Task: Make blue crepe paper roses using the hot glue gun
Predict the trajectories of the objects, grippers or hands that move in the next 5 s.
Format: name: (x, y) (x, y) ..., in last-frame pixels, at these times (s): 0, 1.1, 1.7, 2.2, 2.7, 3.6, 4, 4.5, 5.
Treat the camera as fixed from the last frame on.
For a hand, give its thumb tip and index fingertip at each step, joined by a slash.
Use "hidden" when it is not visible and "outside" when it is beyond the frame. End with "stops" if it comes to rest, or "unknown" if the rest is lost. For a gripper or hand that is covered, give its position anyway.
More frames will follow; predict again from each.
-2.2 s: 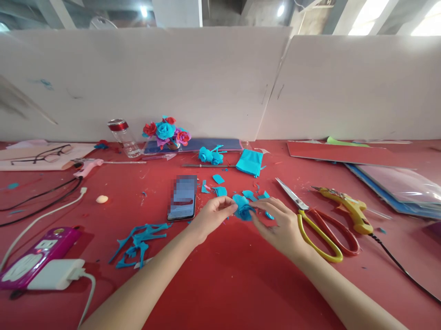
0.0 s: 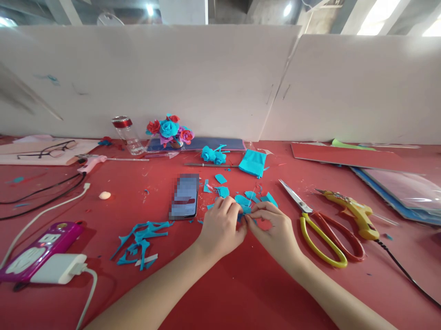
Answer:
blue crepe paper rose on a stem: (243, 215) (251, 222) (251, 222) (250, 224) (249, 215) (248, 222) stops
left hand: (240, 217)/(241, 215) (246, 217)/(248, 221) (248, 216)/(247, 207) (251, 216)/(249, 208) (243, 209)/(244, 202) (245, 220)/(250, 217) (246, 220)/(253, 214) (246, 216)/(251, 209) (249, 220)/(251, 209)
right hand: (249, 216)/(247, 221) (254, 216)/(254, 221) (256, 216)/(254, 221) (252, 215)/(255, 216) (261, 213)/(258, 208) (256, 220)/(251, 223) (256, 224)/(250, 225) (255, 222)/(249, 225) (252, 218)/(250, 222)

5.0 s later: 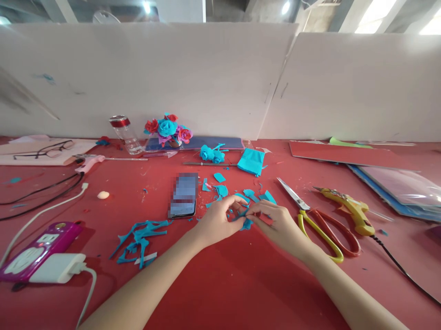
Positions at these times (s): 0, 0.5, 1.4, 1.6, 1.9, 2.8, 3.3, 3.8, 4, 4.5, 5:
left hand: (247, 218)/(249, 207) (245, 214)/(246, 205) (243, 214)/(248, 206) (244, 213)/(247, 205) (244, 211)/(246, 203) (243, 209)/(245, 201) (243, 210)/(243, 202) (246, 212)/(245, 206) (246, 213)/(246, 207) (246, 216)/(246, 206) (244, 205)/(242, 199)

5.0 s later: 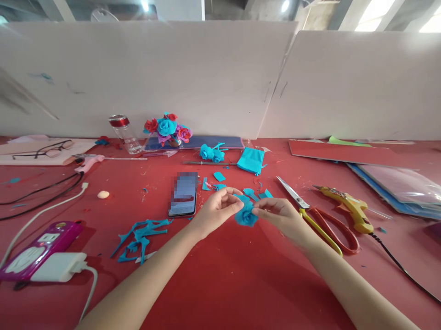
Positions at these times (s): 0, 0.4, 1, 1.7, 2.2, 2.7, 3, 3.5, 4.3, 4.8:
blue crepe paper rose on a stem: (246, 214) (250, 199) (249, 206) (252, 198) (248, 205) (248, 205) (249, 211) (245, 197) (254, 198) (285, 170)
left hand: (244, 204)/(242, 198) (240, 200)/(238, 190) (240, 199)/(240, 194) (237, 198)/(237, 188) (238, 199)/(237, 189) (238, 198)/(237, 189) (242, 204)/(242, 191) (229, 191)/(229, 178) (229, 191)/(230, 177) (226, 192)/(229, 184)
right hand: (251, 209)/(253, 215) (258, 203)/(259, 206) (259, 204)/(260, 207) (262, 205)/(264, 204) (258, 205)/(251, 196) (238, 205)/(232, 204) (235, 206)/(228, 189) (247, 195)/(243, 202) (255, 189)/(248, 184) (263, 179)/(256, 178)

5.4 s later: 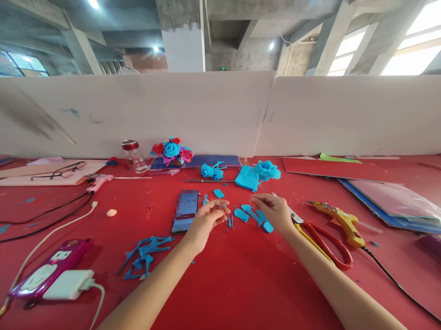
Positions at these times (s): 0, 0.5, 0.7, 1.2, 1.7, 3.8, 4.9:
blue crepe paper rose on a stem: (267, 171) (251, 224) (251, 225) (237, 224) (235, 234) stops
blue crepe paper sheet: (247, 178) (247, 178) (247, 178) (247, 178) (247, 177) (298, 224) (238, 275)
left hand: (225, 211)/(228, 204) (229, 213)/(233, 210) (231, 209)/(239, 209) (220, 206)/(219, 196) (199, 198)/(196, 193) (262, 255)/(255, 214) (210, 266)/(218, 272)
right hand: (253, 198)/(250, 199) (252, 204)/(246, 204) (251, 204)/(246, 203) (252, 206)/(246, 206) (245, 180)/(244, 175) (354, 202)/(343, 197) (312, 300)/(294, 297)

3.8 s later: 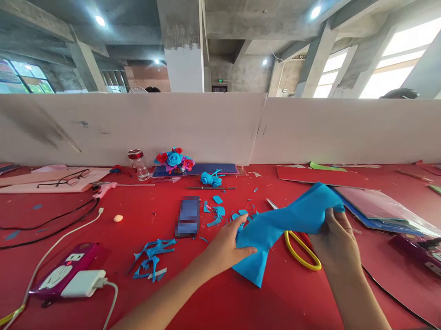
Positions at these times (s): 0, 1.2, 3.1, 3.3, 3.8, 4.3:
blue crepe paper sheet: (283, 223) (236, 262) (257, 262) (250, 288) (240, 287) (245, 289)
left hand: (257, 252)/(251, 217) (212, 262)/(219, 267) (230, 225)/(226, 227) (228, 243)/(223, 248) (220, 293)/(225, 254) outside/(238, 282)
right hand: (326, 205)/(320, 202) (298, 290)/(284, 287) (314, 270)/(295, 270) (289, 258)/(279, 264) (270, 300)/(257, 281) (243, 251)/(235, 236)

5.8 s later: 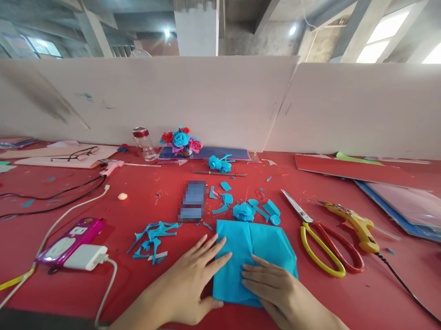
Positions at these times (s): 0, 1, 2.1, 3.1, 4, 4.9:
blue crepe paper sheet: (253, 260) (255, 264) (258, 253) (265, 265) (268, 271) (251, 249)
right hand: (259, 294)/(241, 286) (255, 316)/(239, 286) (281, 246)/(291, 222) (304, 260)/(304, 277) (281, 243)/(267, 234) (256, 234)/(262, 243)

